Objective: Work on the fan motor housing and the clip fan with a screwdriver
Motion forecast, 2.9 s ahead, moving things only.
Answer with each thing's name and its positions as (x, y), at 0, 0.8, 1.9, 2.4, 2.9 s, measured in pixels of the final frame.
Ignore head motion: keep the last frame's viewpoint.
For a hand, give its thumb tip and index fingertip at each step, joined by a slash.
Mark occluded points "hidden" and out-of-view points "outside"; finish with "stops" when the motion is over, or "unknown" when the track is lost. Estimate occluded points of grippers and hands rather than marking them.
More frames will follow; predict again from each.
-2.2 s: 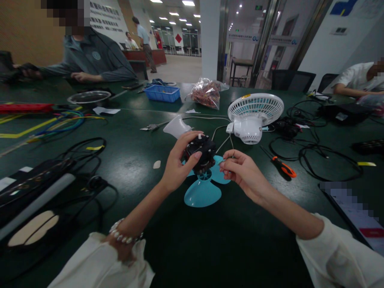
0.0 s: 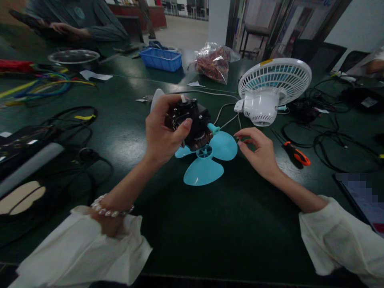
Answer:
left hand: (194, 123)/(188, 103) (178, 117)/(179, 98) unknown

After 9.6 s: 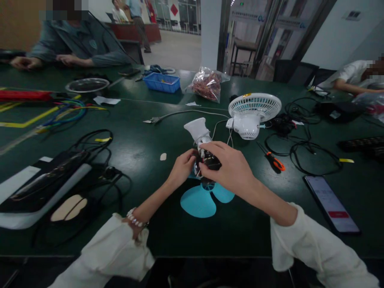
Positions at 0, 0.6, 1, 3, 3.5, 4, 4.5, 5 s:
black fan motor with blue blades and white clip base: (205, 164) (230, 158) (231, 157) (197, 153) (197, 152) (198, 152) (202, 153) (205, 154)
left hand: (197, 157)/(202, 157) (203, 151)/(210, 147) (213, 153)/(217, 145) (179, 142)/(185, 141) (180, 141)/(184, 140) (183, 142)/(187, 141) (185, 145)/(189, 143) (189, 146)/(192, 143)
right hand: (203, 165)/(198, 150) (252, 155)/(248, 151) (252, 154)/(248, 150) (230, 144)/(224, 137) (230, 160)/(227, 155) (231, 159)/(227, 157) (236, 160)/(231, 159) (238, 159)/(235, 158)

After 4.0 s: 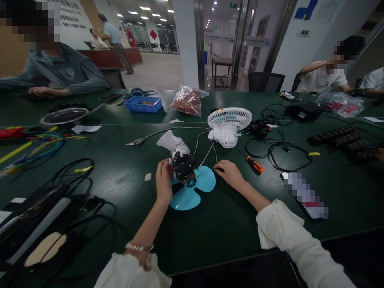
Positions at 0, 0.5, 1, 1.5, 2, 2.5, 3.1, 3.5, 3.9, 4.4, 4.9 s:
black fan motor with blue blades and white clip base: (184, 169) (187, 169) (191, 170) (200, 171) stops
left hand: (167, 162)/(172, 160) (170, 165)/(174, 162) (173, 165)/(176, 161) (215, 177)/(208, 154) (212, 172)/(208, 159) (209, 174)/(207, 157) stops
right hand: (216, 171)/(213, 170) (221, 171)/(216, 170) (222, 170)/(219, 170) (223, 167)/(222, 167) (223, 167)/(221, 168) (219, 174)/(216, 176) (216, 179)/(214, 181) (216, 177)/(212, 176) stops

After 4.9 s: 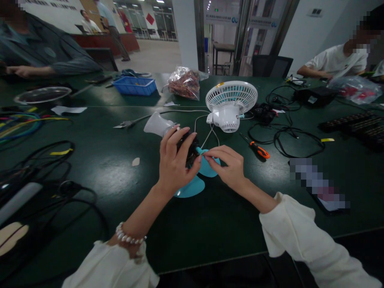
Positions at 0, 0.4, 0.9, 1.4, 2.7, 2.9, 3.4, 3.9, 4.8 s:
orange and black screwdriver: (257, 149) (257, 149) (254, 144) (256, 146) (240, 177) (241, 178) (243, 178) stops
right hand: (208, 158)/(203, 158) (210, 155)/(206, 157) (254, 142)/(254, 139) (252, 152)/(249, 144) (238, 181)/(234, 172) (237, 182)/(233, 173) (241, 181)/(238, 176) stops

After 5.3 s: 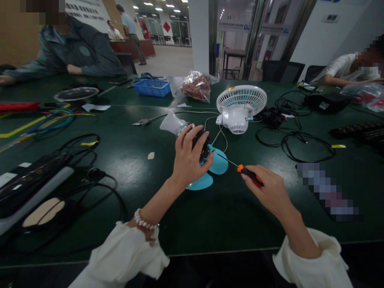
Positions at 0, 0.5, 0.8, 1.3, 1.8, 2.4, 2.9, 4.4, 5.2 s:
black fan motor with blue blades and white clip base: (199, 147) (199, 147) (199, 147) (199, 147) (198, 146) (196, 146) (194, 146) (184, 147) (186, 144)
left hand: (209, 155)/(210, 134) (210, 154)/(210, 134) (210, 154)/(210, 134) (210, 154)/(213, 135) (210, 154)/(218, 142) (208, 151)/(218, 145) (209, 151)/(217, 143) (202, 152)/(209, 144) (205, 150)/(212, 142)
right hand: (245, 178)/(242, 170) (247, 179)/(246, 173) (247, 178)/(245, 173) (247, 178)/(247, 167) (250, 179)/(247, 172) (252, 180)/(250, 172) (252, 175)/(247, 169) (245, 176)/(246, 176) (251, 175)/(253, 171)

